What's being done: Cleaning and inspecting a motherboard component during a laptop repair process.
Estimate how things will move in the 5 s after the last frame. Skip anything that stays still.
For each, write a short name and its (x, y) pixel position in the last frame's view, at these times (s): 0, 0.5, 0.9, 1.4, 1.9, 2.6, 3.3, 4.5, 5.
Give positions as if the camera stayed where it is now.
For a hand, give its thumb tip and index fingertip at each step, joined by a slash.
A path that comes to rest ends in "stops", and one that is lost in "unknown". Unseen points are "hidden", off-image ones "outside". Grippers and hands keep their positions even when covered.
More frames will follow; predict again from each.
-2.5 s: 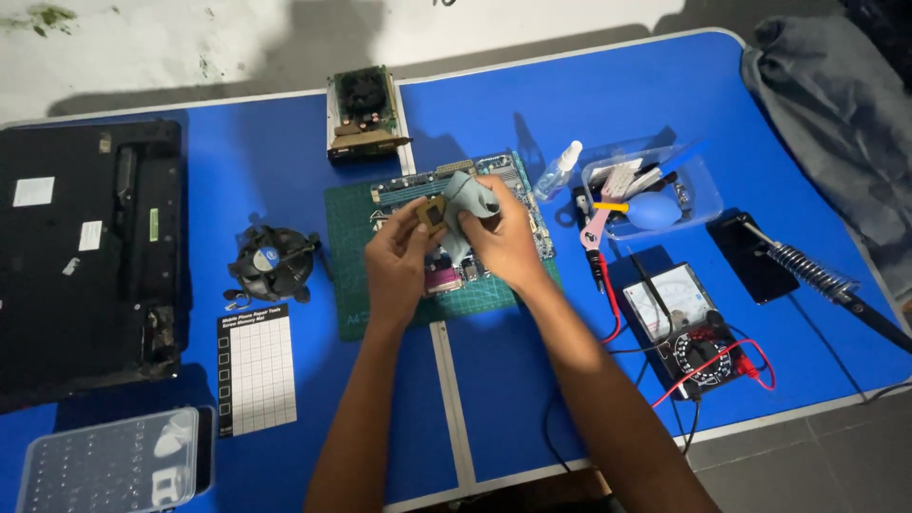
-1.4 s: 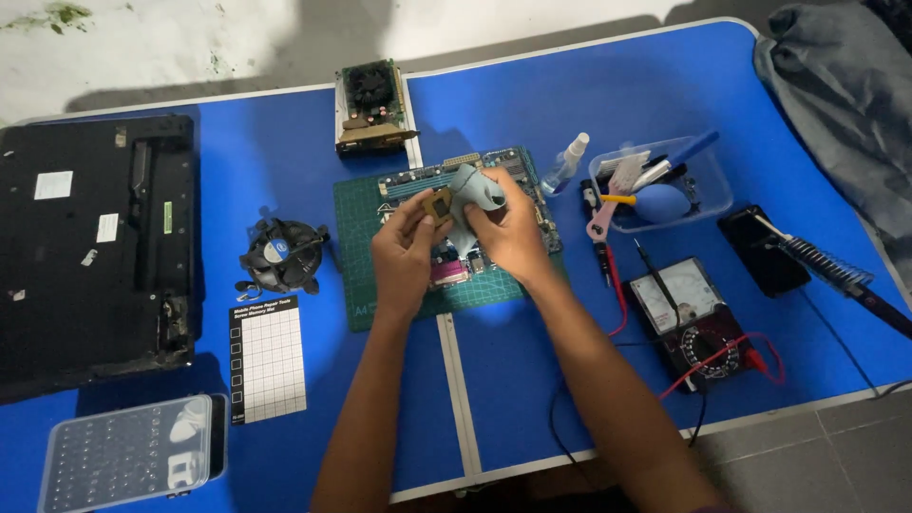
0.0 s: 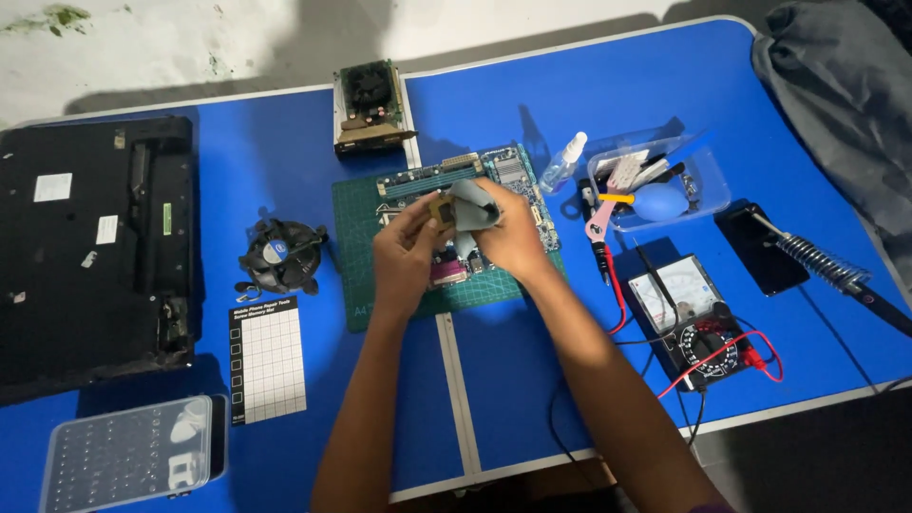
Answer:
gray cleaning cloth: (472, 209) (473, 208) (465, 205) (450, 216) (443, 221) stops
right hand: (463, 211)/(447, 197) (458, 214)/(449, 200) (468, 211)/(475, 192) (457, 224)/(438, 204) (470, 221)/(440, 200) (469, 221)/(439, 201) (466, 223)/(439, 204) (452, 213)/(437, 195) (453, 213)/(438, 195)

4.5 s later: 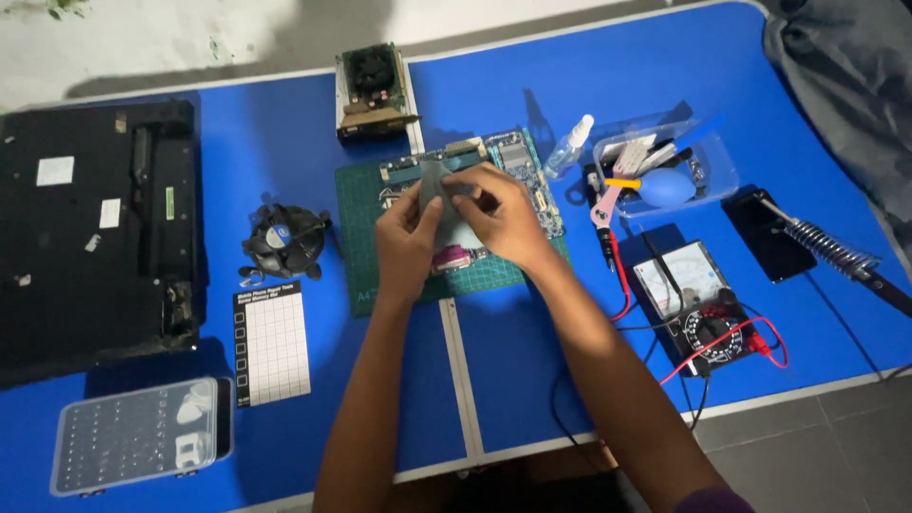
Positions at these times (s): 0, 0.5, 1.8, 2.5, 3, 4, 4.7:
left hand: (438, 196)/(427, 176) (439, 199)/(429, 175) (438, 203)/(433, 182) (453, 209)/(444, 186) (445, 205)/(439, 184) (443, 202)/(444, 192) (455, 205)/(448, 188)
right hand: (456, 197)/(441, 179) (457, 197)/(443, 179) (454, 196)/(444, 177) (451, 200)/(451, 184) (450, 199)/(452, 186) (455, 193)/(455, 193) (455, 192)/(460, 195)

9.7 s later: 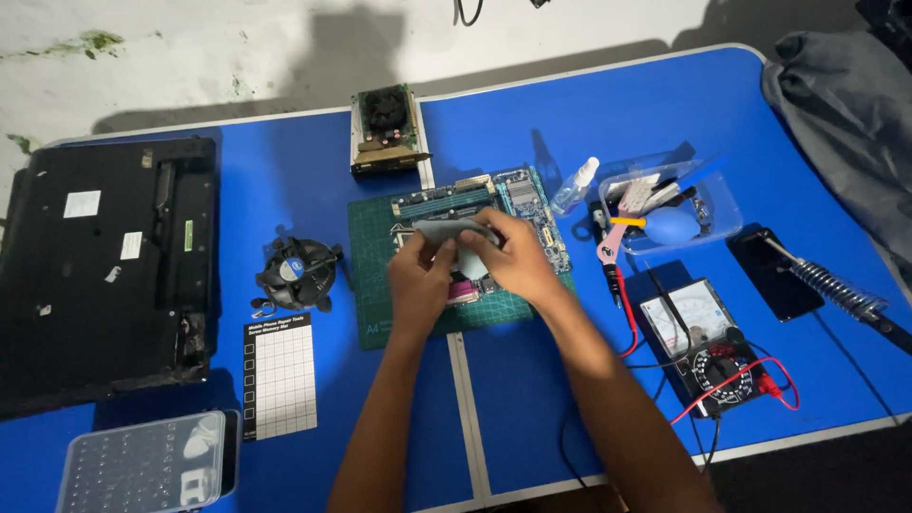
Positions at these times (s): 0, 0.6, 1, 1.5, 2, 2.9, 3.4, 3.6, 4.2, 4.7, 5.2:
left hand: (454, 243)/(446, 228) (462, 251)/(425, 206) (447, 237)/(440, 230) (461, 245)/(453, 230) (449, 244)/(447, 228) (451, 243)/(450, 229) (448, 242)/(448, 235) (447, 239)/(448, 236) (449, 240)/(452, 238) (453, 245)/(454, 239) (452, 238)/(459, 242)

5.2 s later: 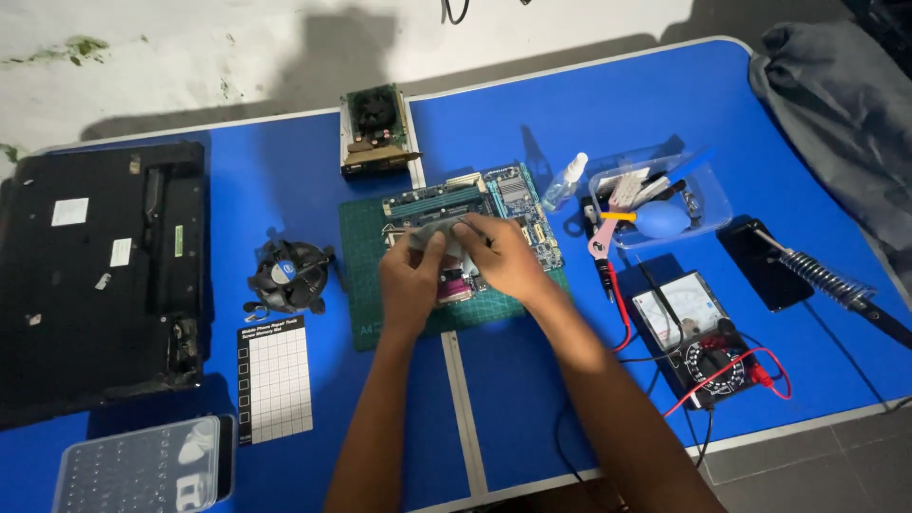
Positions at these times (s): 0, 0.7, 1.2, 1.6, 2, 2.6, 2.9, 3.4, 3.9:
left hand: (441, 236)/(448, 241) (445, 239)/(448, 239) (440, 237)/(436, 223) (440, 235)/(436, 219) (439, 237)/(437, 219) (441, 237)/(446, 238) stops

